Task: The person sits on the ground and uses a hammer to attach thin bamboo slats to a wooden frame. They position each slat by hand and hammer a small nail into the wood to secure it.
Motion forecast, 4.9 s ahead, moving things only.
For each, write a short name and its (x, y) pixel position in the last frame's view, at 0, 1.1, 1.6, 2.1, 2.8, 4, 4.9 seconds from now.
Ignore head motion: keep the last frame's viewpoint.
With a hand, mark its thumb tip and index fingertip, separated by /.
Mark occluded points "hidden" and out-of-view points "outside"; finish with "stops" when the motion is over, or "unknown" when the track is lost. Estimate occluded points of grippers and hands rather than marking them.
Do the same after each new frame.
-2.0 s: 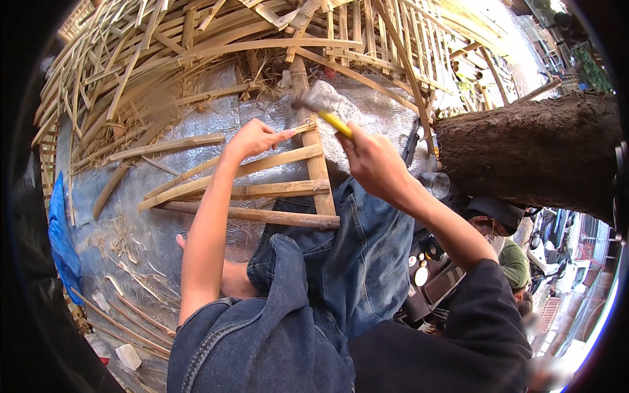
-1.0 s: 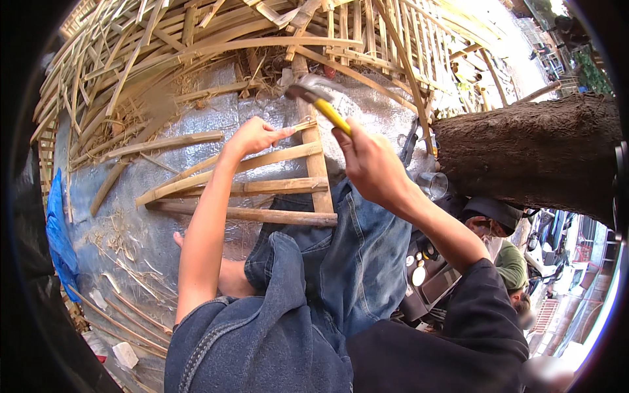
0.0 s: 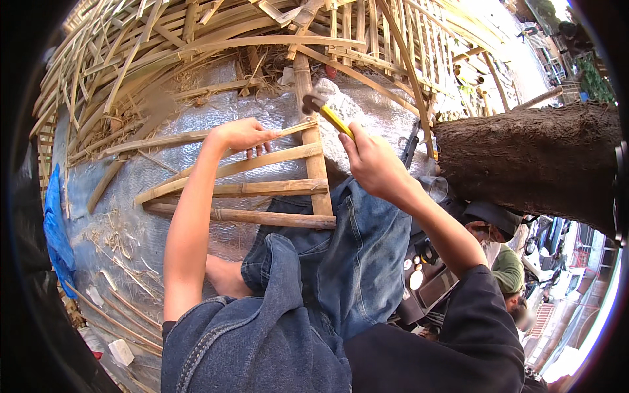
yellow-handled claw hammer: (333, 118) (328, 102) (336, 121) (357, 98) (333, 128) (362, 68) (346, 125)
left hand: (281, 133)/(266, 150) (279, 131)/(247, 146) (281, 131)/(247, 144) (282, 132)/(249, 146) (279, 130)/(247, 144) (278, 132)/(248, 148) (281, 128)/(248, 142)
right hand: (343, 137)/(350, 139) (340, 125)/(349, 136) (346, 138)/(355, 148) (357, 116)/(356, 122) (342, 145)/(350, 149) (364, 91)/(364, 118) (352, 135)/(357, 147)

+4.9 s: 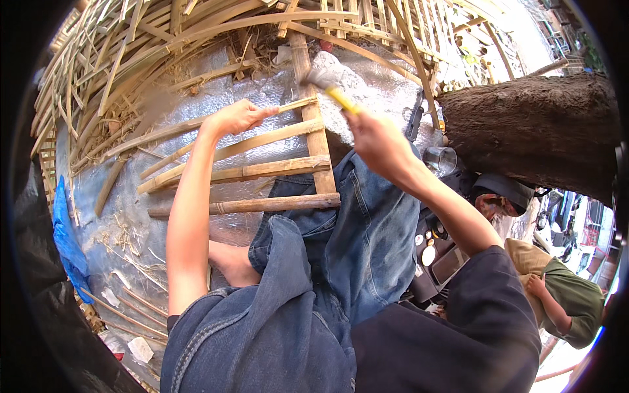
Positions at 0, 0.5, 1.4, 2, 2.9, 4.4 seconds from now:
yellow-handled claw hammer: (341, 99) (352, 94) (367, 155) (368, 163) (366, 161) (370, 132)
left hand: (276, 109)/(244, 127) (271, 112)/(250, 128) (234, 131)/(223, 130) (219, 153)/(209, 150) (212, 154)/(199, 149) (179, 204)/(172, 199)
right hand: (348, 109)/(355, 121) (357, 111)/(365, 130) (365, 169)/(370, 185) (361, 173)/(368, 187) (358, 173)/(365, 186) (362, 164)/(366, 171)

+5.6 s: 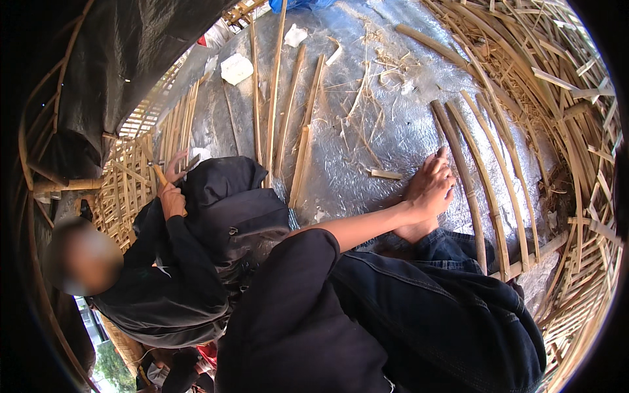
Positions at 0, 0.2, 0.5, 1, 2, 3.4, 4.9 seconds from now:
yellow-handled claw hammer: hidden hidden hidden hidden (516, 307) (541, 217) (514, 179)
long thin bamboo slat: (289, 110) (289, 110) (289, 110) (289, 110) (360, 102) hidden (543, 389)
left hand: (450, 193)/(451, 183) (452, 193)/(452, 184) (451, 189)/(451, 183) (290, 143)/(279, 131) (342, 136)/(342, 164) (498, 244)/(502, 241) (485, 222)/(484, 210)
right hand: (434, 156)/(416, 153) (440, 153)/(420, 149) (446, 155)/(423, 146) (456, 155)/(416, 144) (428, 172)/(425, 166) (548, 269)/(538, 260) unknown

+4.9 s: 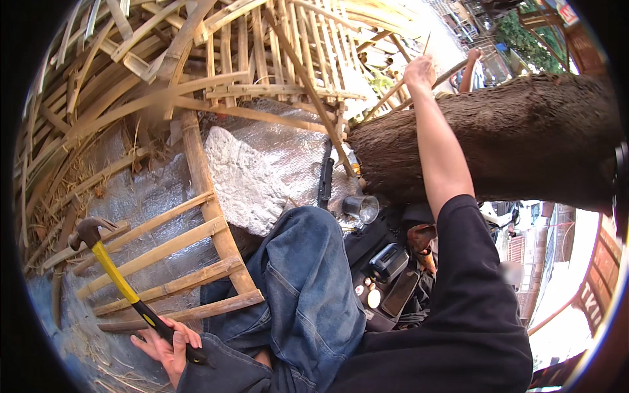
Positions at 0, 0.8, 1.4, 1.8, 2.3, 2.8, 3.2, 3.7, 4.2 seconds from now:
yellow-handled claw hammer: (120, 281) (105, 315) (77, 356) (80, 325) (85, 316) (81, 341) (88, 328) (90, 327) (306, 173)
long thin bamboo slat: (432, 83) (296, 7) (136, 208) (131, 213) (127, 214) (126, 215) (122, 216) (129, 214) (129, 214)
left hand: (176, 330)/(165, 318) (173, 351)/(162, 343) (110, 367)/(106, 358) (121, 347)/(118, 338) (127, 343)/(124, 334) (120, 358)/(117, 350) (125, 350)/(122, 342) (136, 349)/(134, 344) (216, 250)/(215, 222)
right hand: (416, 61)/(422, 63) (522, 4)/outside (274, 147)/(263, 145) (225, 163)/(223, 162) (219, 166)/(221, 166) (226, 164)/(226, 163) (224, 162)/(228, 158) (264, 191)/(281, 173) (298, 221)/(289, 224)

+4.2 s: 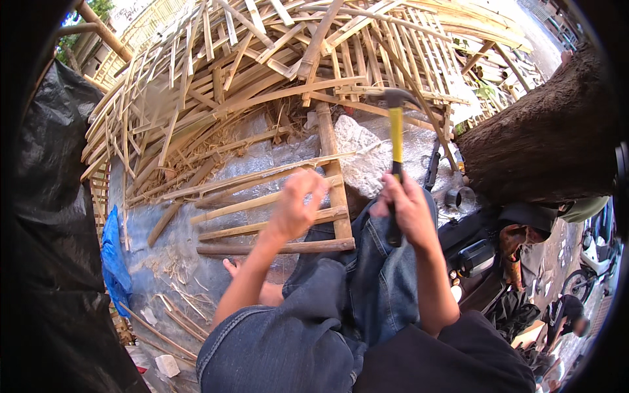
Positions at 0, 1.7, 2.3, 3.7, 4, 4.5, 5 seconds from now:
yellow-handled claw hammer: (396, 140) (416, 146) (390, 147) (380, 153) (383, 145) (403, 140) (394, 136)
long thin bamboo slat: (260, 175) (304, 73) (290, 84) (270, 94) (265, 97) (277, 77) (265, 81)
left hand: (323, 195)/(327, 175) outside/(300, 24) (244, 7)/(265, 24) (213, 42)/(233, 53) (209, 47)/(231, 58) (233, 17)/(248, 33) (213, 37)/(230, 45)
right hand: (387, 176)/(381, 180) (420, 173)/(423, 175) (403, 168)/(411, 168) (396, 168)/(402, 164) (398, 165)/(405, 163) (410, 159)/(415, 160) (396, 154)/(401, 154)

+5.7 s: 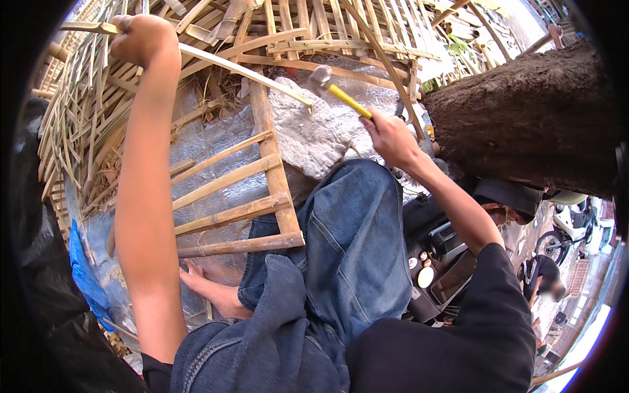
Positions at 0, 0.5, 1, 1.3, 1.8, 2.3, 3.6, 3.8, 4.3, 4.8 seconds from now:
yellow-handled claw hammer: (350, 101) (345, 106) (376, 102) (369, 118) (364, 129) stops
long thin bamboo slat: (197, 53) (196, 53) (155, 104) (132, 196) (108, 211) (109, 242) (174, 157) (178, 159) (184, 160) (191, 153)
left hand: (118, 16)/(143, 15) (117, 25)/(140, 25) (46, 101)/(55, 128) unknown
right hand: (364, 121)/(370, 120) (361, 119)/(368, 121) (382, 123)/(384, 132) (375, 133)/(386, 139) (371, 138)/(381, 134) (239, 186)/(234, 166) (274, 111)/(267, 100) (273, 116)/(268, 105) (275, 124)/(273, 112) (273, 115)/(274, 111)

